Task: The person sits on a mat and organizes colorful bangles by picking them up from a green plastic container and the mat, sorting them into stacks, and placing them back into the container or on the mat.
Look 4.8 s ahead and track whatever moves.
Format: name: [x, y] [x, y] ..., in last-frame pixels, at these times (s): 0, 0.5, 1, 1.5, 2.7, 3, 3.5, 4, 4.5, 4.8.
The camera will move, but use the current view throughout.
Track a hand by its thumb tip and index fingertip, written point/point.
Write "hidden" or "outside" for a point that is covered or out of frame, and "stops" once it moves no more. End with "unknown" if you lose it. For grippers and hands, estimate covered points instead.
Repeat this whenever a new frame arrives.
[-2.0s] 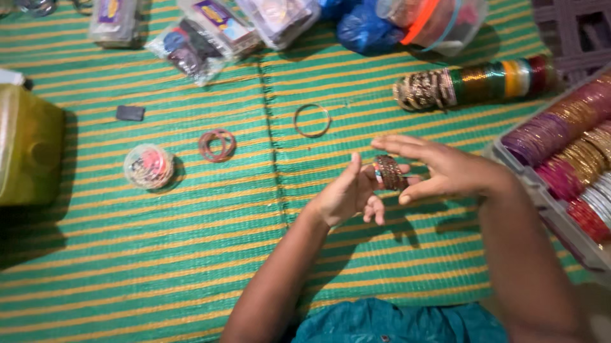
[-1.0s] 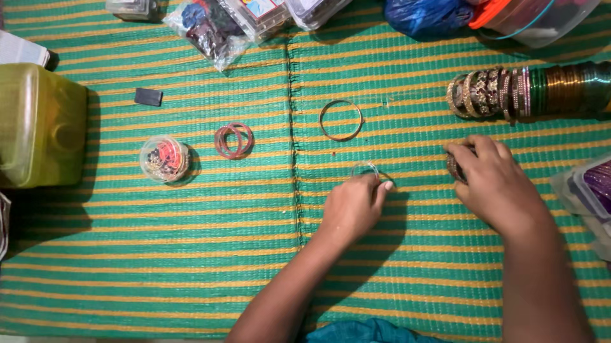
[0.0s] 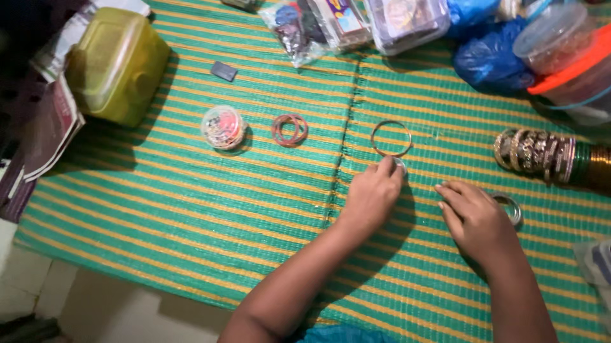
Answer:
green plastic container: [124, 72] [124, 72] [124, 72] [124, 72] [124, 72] [124, 72] [127, 46] [134, 91] [185, 218] [244, 263]
translucent green lid: [105, 57] [105, 57] [105, 57] [105, 57] [105, 57] [105, 57] [110, 30] [117, 78] [172, 211] [241, 254]
reddish-brown bangle stack: [289, 131] [289, 131] [289, 131] [289, 131] [304, 99] [300, 108] stops
maroon booklet: [48, 124] [48, 124] [48, 124] [48, 124] [48, 124] [48, 124] [48, 124] [54, 135] [88, 157] [88, 157]
left hand: [390, 178]/[396, 162] [401, 165]/[390, 147] [458, 180]/[456, 185] [414, 216]/[413, 184] [322, 122]/[315, 104] [279, 99]/[261, 67] [141, 86]/[92, 60] [134, 122]/[110, 117] [205, 256]/[174, 256] [259, 315]/[236, 312]
right hand: [441, 206]/[440, 187] [437, 191]/[433, 177] [436, 182]/[432, 167] [449, 181]/[445, 167] [456, 179]/[453, 166] [451, 178]/[448, 164] [442, 178]/[440, 165] [443, 179]/[442, 169] [445, 190]/[442, 177] [428, 200]/[425, 184]

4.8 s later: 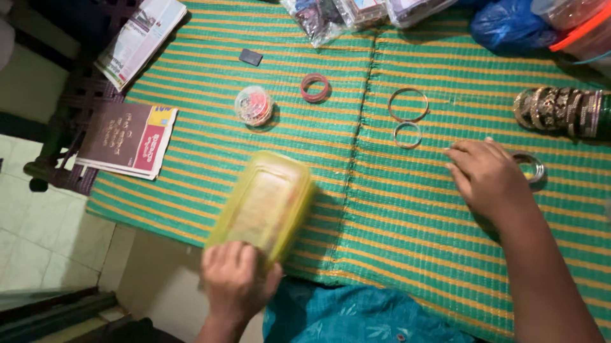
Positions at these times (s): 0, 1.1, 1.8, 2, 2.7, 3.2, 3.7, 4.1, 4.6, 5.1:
green plastic container: [264, 215] [416, 170] [421, 173] stops
translucent green lid: [261, 206] [413, 159] [440, 149] [448, 147] [377, 89] [382, 70] stops
red and yellow bangle: hidden hidden hidden [464, 192] [464, 192] [461, 184] [539, 194] [534, 176] [502, 180] [538, 213]
orange bangle: hidden hidden [457, 214] [457, 214] [457, 214] [451, 210] [528, 199] [520, 181] [482, 179] [364, 135]
left hand: [275, 261]/[255, 255] [370, 193]/[403, 123] [367, 157]/[391, 94] [374, 134]/[384, 115] [337, 98]/[342, 107] [374, 135]/[375, 130] [380, 159]/[375, 147] [394, 168]/[388, 154] [417, 183]/[424, 153] [384, 124]/[376, 125]
right hand: [448, 167]/[446, 151] [452, 224]/[446, 154] [487, 209]/[490, 144] [534, 170]/[504, 136] [453, 224]/[451, 188] [459, 216]/[447, 180] [533, 197]/[539, 186] [542, 184]/[563, 147] [503, 198]/[526, 156] [522, 213]/[536, 192]

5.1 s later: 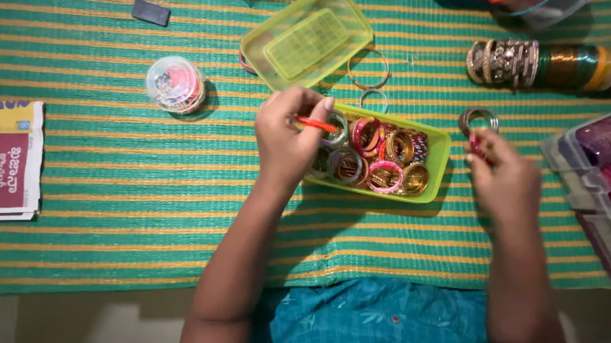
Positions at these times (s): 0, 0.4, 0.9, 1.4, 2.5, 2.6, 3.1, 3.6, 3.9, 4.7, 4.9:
orange bangle: [316, 124] [333, 142] [346, 148] [352, 147] [344, 151] [325, 147] [303, 148] [304, 146] [336, 163] [293, 149] [288, 149]
orange bangle: [383, 150] [383, 150] [383, 150] [383, 150] [350, 146] [332, 142] [305, 141] [306, 139] [341, 157] [297, 144] [294, 146]
pink and white bangle: [385, 176] [385, 176] [399, 171] [413, 166] [363, 212] [363, 212] [363, 204] [375, 212] [409, 192] [380, 136] [344, 122]
gold bangle bunch: [399, 147] [399, 147] [397, 136] [410, 140] [410, 146] [390, 177] [367, 199] [383, 201] [421, 183] [413, 123] [376, 86]
left hand: [332, 102]/[322, 105] [363, 118]/[348, 110] [370, 126]/[355, 120] [375, 126]/[361, 119] [375, 133]/[363, 111] [350, 118]/[356, 104] [306, 107]/[353, 103] [331, 109]/[355, 107] [380, 150]/[391, 129] [331, 127]/[344, 108] [326, 123]/[330, 124]
right hand: [467, 155]/[474, 131] [392, 155]/[408, 123] [383, 149]/[406, 99] [398, 164]/[410, 114] [407, 185]/[405, 166] [399, 214]/[387, 203] [368, 232]/[344, 215] [396, 225]/[390, 190] [433, 215]/[446, 162] [408, 160]/[433, 116] [374, 121]/[379, 99]

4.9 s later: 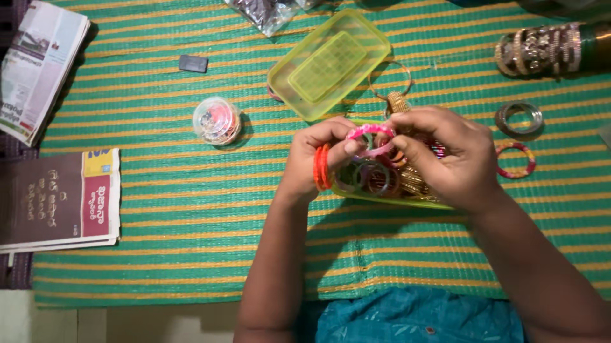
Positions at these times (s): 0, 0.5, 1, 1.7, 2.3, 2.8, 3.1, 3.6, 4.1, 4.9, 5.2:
red and yellow bangle: hidden [381, 153] [410, 151] [413, 154] [411, 170] [390, 187] [425, 150] [402, 155] [455, 147] [537, 119] [537, 154]
orange bangle: [319, 169] [283, 151] [313, 163] [332, 175] [319, 165] [322, 166] [322, 167] [339, 178] [317, 169] [318, 167] [322, 167]
orange bangle: [326, 166] [289, 149] [319, 165] [336, 173] [322, 162] [325, 163] [326, 164] [358, 174] [329, 164] stops
pink and white bangle: [370, 140] [316, 114] [356, 122] [383, 139] [334, 125] [335, 127] [335, 126] [352, 132] [337, 122] stops
gold bangle bunch: [398, 105] [391, 112] [421, 104] [431, 108] [442, 107] [452, 107] [458, 107] [437, 116] [462, 101] [557, 112] [551, 153]
brown bangle bunch: hidden hidden [399, 145] [403, 148] [378, 133] [381, 136] [379, 135] [385, 145] [372, 134] [375, 119] [365, 108]
left hand: [354, 143]/[358, 143] [295, 106]/[309, 112] [346, 129]/[353, 132] [372, 147]/[384, 148] [360, 143]/[361, 121] [361, 145]/[364, 120] [362, 145]/[364, 120] [382, 164]/[383, 123] [358, 150]/[366, 112] stops
right hand: [399, 137]/[402, 116] [388, 151]/[367, 132] [418, 135]/[404, 124] [427, 136]/[416, 123] [409, 157]/[406, 147] [398, 177]/[407, 175] [439, 138]/[440, 124] [422, 140]/[419, 124] [442, 132]/[445, 117] [553, 126]/[576, 77] [529, 166]/[558, 143]

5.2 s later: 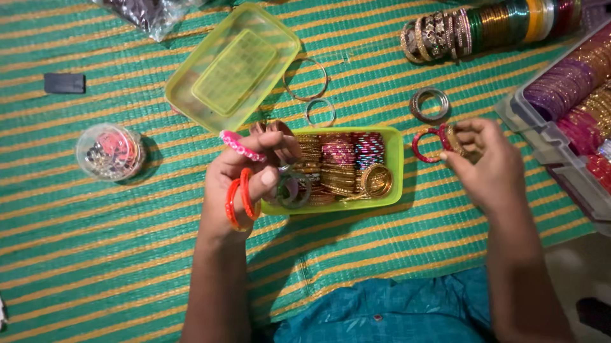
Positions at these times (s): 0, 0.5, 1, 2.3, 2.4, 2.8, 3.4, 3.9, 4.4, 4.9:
red and yellow bangle: [446, 139] [434, 145] hidden [440, 152] stops
orange bangle: [236, 204] [240, 209] [218, 206] [194, 187] [193, 185] [197, 181] [188, 179] [201, 180] [208, 182] [207, 186]
orange bangle: [248, 192] [253, 198] [227, 195] [197, 172] [196, 171] [200, 167] [192, 165] [203, 167] [207, 167] [208, 170]
pink and white bangle: [242, 147] [246, 151] [221, 151] [196, 138] [196, 136] [201, 134] [170, 131] [175, 143] [177, 150] [179, 146]
gold bangle bunch: [455, 140] [454, 145] [393, 122] [477, 135] [480, 130] [485, 124] [483, 131] stops
brown bangle bunch: [271, 131] [274, 139] [267, 153] [232, 127] [230, 125] [233, 124] [219, 121] [216, 134] [216, 143] [222, 141]
purple and green bangle bunch: [292, 188] [292, 188] [292, 188] [292, 188] [292, 188] [292, 188] [292, 188] [292, 188] [289, 177] [329, 172]
left hand: [273, 175]/[275, 138] [277, 180]/[284, 141] [234, 164]/[265, 135] [176, 140]/[204, 123] [176, 138]/[203, 123] [180, 139]/[205, 122] [179, 127]/[202, 120] [189, 131]/[206, 121] [195, 135]/[210, 124] [200, 136]/[213, 125]
right hand: [440, 154]/[459, 130] [444, 159]/[462, 137] [395, 155]/[408, 132] [468, 134]/[477, 95] [484, 125]/[491, 86] [465, 127]/[475, 96] [428, 145]/[429, 131] [298, 201]/[273, 173] [284, 188]/[250, 168] [318, 168]/[303, 109]

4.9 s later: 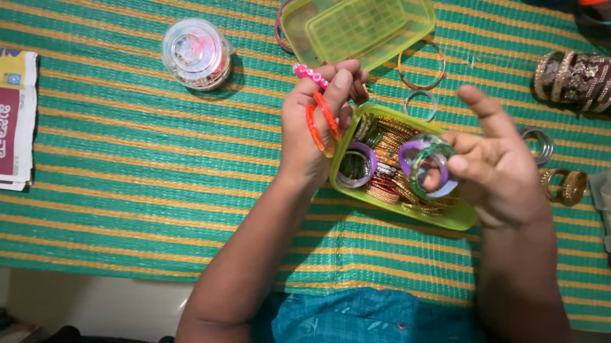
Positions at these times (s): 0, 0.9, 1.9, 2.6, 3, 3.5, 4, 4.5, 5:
orange bangle: [318, 131] [309, 127] [305, 127] [309, 121] [309, 121] [307, 123] [326, 131] [382, 164] [484, 99]
orange bangle: [327, 114] [316, 110] [314, 112] [318, 110] [319, 109] [314, 119] [331, 127] [389, 161] [494, 99]
pink and white bangle: [310, 75] [296, 74] [295, 74] [299, 74] [300, 74] [292, 79] [306, 83] [357, 114] [309, 76]
brown bangle bunch: [358, 90] [345, 85] [345, 86] [347, 85] [347, 85] [336, 84] [326, 82] [376, 85] [321, 75]
purple and green bangle bunch: [428, 166] [375, 151] [452, 141] [521, 104] [520, 102] [539, 86] stops
left hand: [342, 75]/[355, 67] [327, 71]/[337, 61] [323, 68]/[337, 61] [324, 63]/[342, 64] [325, 63]/[344, 67] [336, 89]/[319, 109] [357, 105]/[336, 97] [414, 131]/[409, 94] [337, 97]/[340, 84]
right hand: [454, 164]/[457, 91] [376, 188]/[357, 174] [471, 163]/[455, 127] [521, 122]/[526, 111] [517, 126]/[506, 101] [548, 113]/[543, 81] [474, 152]/[471, 138] [387, 185]/[414, 139] [488, 110]/[508, 72]

